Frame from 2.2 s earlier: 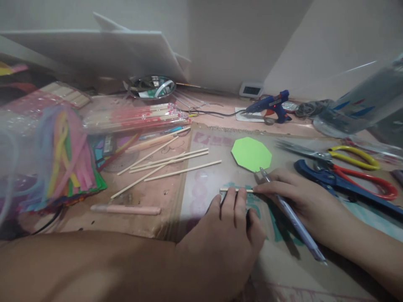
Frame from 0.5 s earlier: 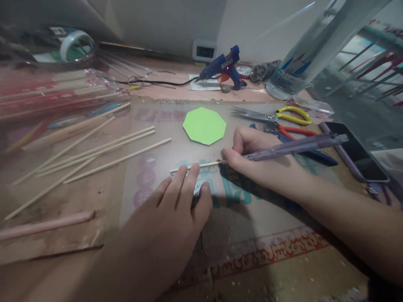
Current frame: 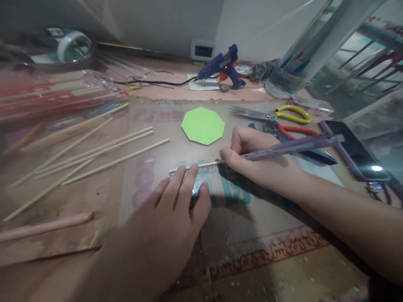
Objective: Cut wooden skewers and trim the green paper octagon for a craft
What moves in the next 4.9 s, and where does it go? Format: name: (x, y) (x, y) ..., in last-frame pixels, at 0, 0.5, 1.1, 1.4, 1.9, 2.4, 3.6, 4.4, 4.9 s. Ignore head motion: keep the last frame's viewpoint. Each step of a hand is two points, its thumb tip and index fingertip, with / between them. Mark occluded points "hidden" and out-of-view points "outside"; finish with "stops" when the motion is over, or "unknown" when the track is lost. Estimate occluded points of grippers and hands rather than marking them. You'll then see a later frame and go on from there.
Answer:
purple pen: (285, 149) (284, 150) (286, 149) (283, 152) (286, 150) (284, 151) hidden (245, 185) (245, 185)
wooden skewer: (198, 166) (197, 166) (198, 166) (198, 166) (198, 166) (197, 166) (186, 114) hidden hidden
blue cutting pliers: (309, 153) (309, 153) (309, 153) (309, 153) (309, 153) (309, 153) (309, 153) (278, 160) (283, 157)
left hand: (188, 210)/(203, 187) (191, 211)/(203, 188) (191, 211)/(204, 187) (192, 212)/(204, 188) (189, 211)/(204, 188) (189, 211)/(204, 187) (152, 131)/(162, 142) unknown
right hand: (221, 152)/(240, 158) (221, 153)/(239, 159) (221, 153)/(239, 158) (220, 155)/(237, 161) (221, 151)/(239, 157) (221, 153)/(238, 158) (281, 131)/(272, 136) (264, 164)/(273, 129) (275, 155)/(276, 134)

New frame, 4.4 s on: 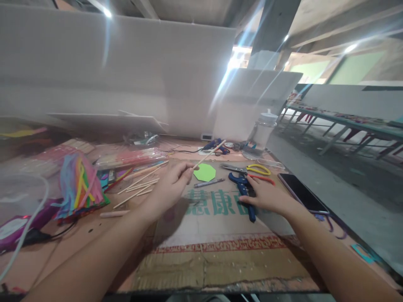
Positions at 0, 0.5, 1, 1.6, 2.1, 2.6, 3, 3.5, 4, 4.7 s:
wooden skewer: (208, 155) (213, 157) (209, 153) (222, 160) (244, 190) (251, 197) (192, 161) (204, 163) (211, 152) (240, 183)
blue cutting pliers: (245, 193) (249, 192) (247, 188) (224, 183) (220, 194) (224, 198) (237, 186) (239, 186) (244, 179) (224, 197)
left hand: (192, 169)/(197, 169) (195, 172)/(201, 175) (193, 170)/(198, 172) (200, 177)/(205, 180) (206, 197)/(216, 202) (211, 198)/(218, 206) (204, 176)/(202, 181) (198, 180)/(199, 181) (189, 171)/(196, 169) (208, 199)/(210, 211)
right hand: (240, 197)/(245, 176) (247, 192)/(248, 180) (248, 194)/(247, 180) (224, 190)/(218, 173) (226, 197)/(219, 185) (226, 200)/(221, 186) (221, 189)/(222, 182) (234, 191)/(226, 179) (239, 185)/(232, 168) (231, 200)/(221, 183)

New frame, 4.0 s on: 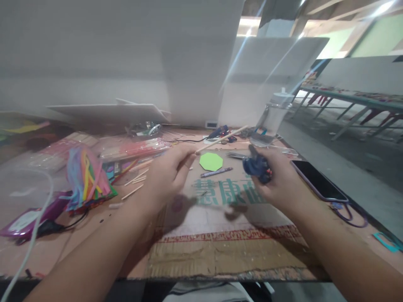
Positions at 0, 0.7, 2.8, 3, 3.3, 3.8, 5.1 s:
wooden skewer: (220, 139) (255, 172) (223, 166) (230, 163) (222, 139) (229, 151) (223, 148)
blue cutting pliers: (258, 168) (236, 188) (244, 185) stops
red and yellow scissors: (247, 157) (247, 157) (267, 148) (260, 161) (250, 179) (234, 185) (230, 183)
left hand: (196, 161)/(203, 159) (219, 190)/(222, 203) (206, 167)/(207, 152) (202, 171)/(208, 169) (194, 159)/(199, 158) (203, 169)/(210, 168) (203, 167)/(206, 170)
right hand: (252, 174)/(244, 156) (243, 190)/(232, 173) (247, 165)/(247, 157) unknown

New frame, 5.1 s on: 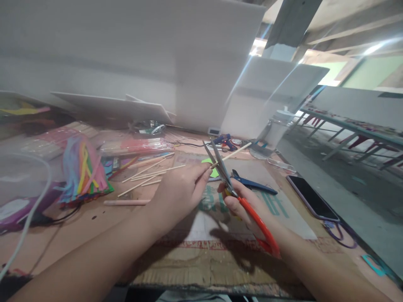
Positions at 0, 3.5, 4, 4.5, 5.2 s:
wooden skewer: (229, 156) (210, 167) hidden hidden (214, 175)
red and yellow scissors: (233, 191) hidden (236, 186) (235, 187) (245, 183)
left hand: (208, 173)/(210, 176) (212, 168)/(216, 173) (208, 181)/(218, 181) (207, 183)/(219, 184) (215, 174)/(220, 181)

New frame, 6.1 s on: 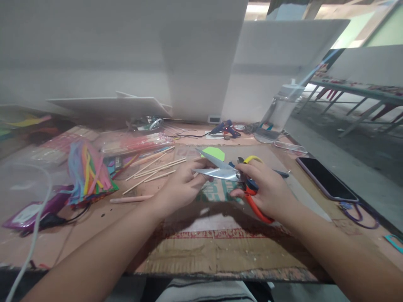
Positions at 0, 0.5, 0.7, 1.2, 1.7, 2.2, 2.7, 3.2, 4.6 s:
wooden skewer: (213, 164) (213, 163) (211, 163) hidden hidden hidden (200, 168) (182, 170) (230, 151)
red and yellow scissors: (238, 175) (249, 171) (244, 173) (239, 173) (238, 174) (242, 174) (279, 151) hidden (276, 162)
left hand: (211, 172)/(219, 176) (217, 166)/(216, 164) (215, 164)/(213, 165) (215, 166)/(215, 165) (214, 168)/(213, 167) (215, 166)/(217, 162) (209, 155)/(211, 152) (190, 157)/(188, 155) (214, 163)/(219, 162)
right hand: (229, 194)/(232, 172) (235, 179)/(238, 161) (231, 184)/(235, 166) (229, 188)/(232, 170) (229, 195)/(232, 169) (233, 183)/(236, 169) (272, 157)/(274, 146) unknown

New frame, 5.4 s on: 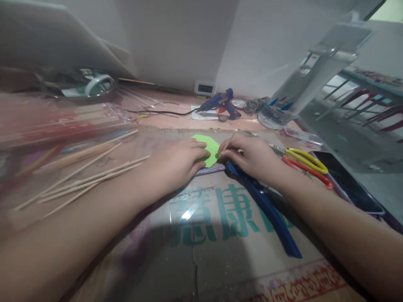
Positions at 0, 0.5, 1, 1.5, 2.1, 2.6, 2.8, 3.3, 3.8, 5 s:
blue cutting pliers: (259, 200) (259, 200) (259, 200) (259, 200) (259, 200) (259, 200) (259, 200) (259, 200) (259, 200) (268, 198)
wooden skewer: hidden hidden hidden hidden (139, 179) (139, 179) (139, 179) (139, 179) (133, 179) (167, 239)
left hand: (205, 164)/(210, 162) (204, 162)/(211, 159) (193, 160)/(198, 141) (184, 149)/(190, 141) (126, 173)/(137, 166) (127, 174)/(135, 171) (129, 176)/(135, 173) (130, 180)/(135, 179) (128, 181)/(130, 183) (188, 204)/(190, 192)
right hand: (223, 151)/(219, 156) (220, 153)/(217, 157) (219, 152)/(217, 155) (221, 151)/(218, 155) (221, 150)/(220, 153) (221, 149)/(220, 153) (221, 149)/(219, 153) (223, 148)/(221, 152) (205, 136)/(200, 138) (261, 197)/(256, 161)

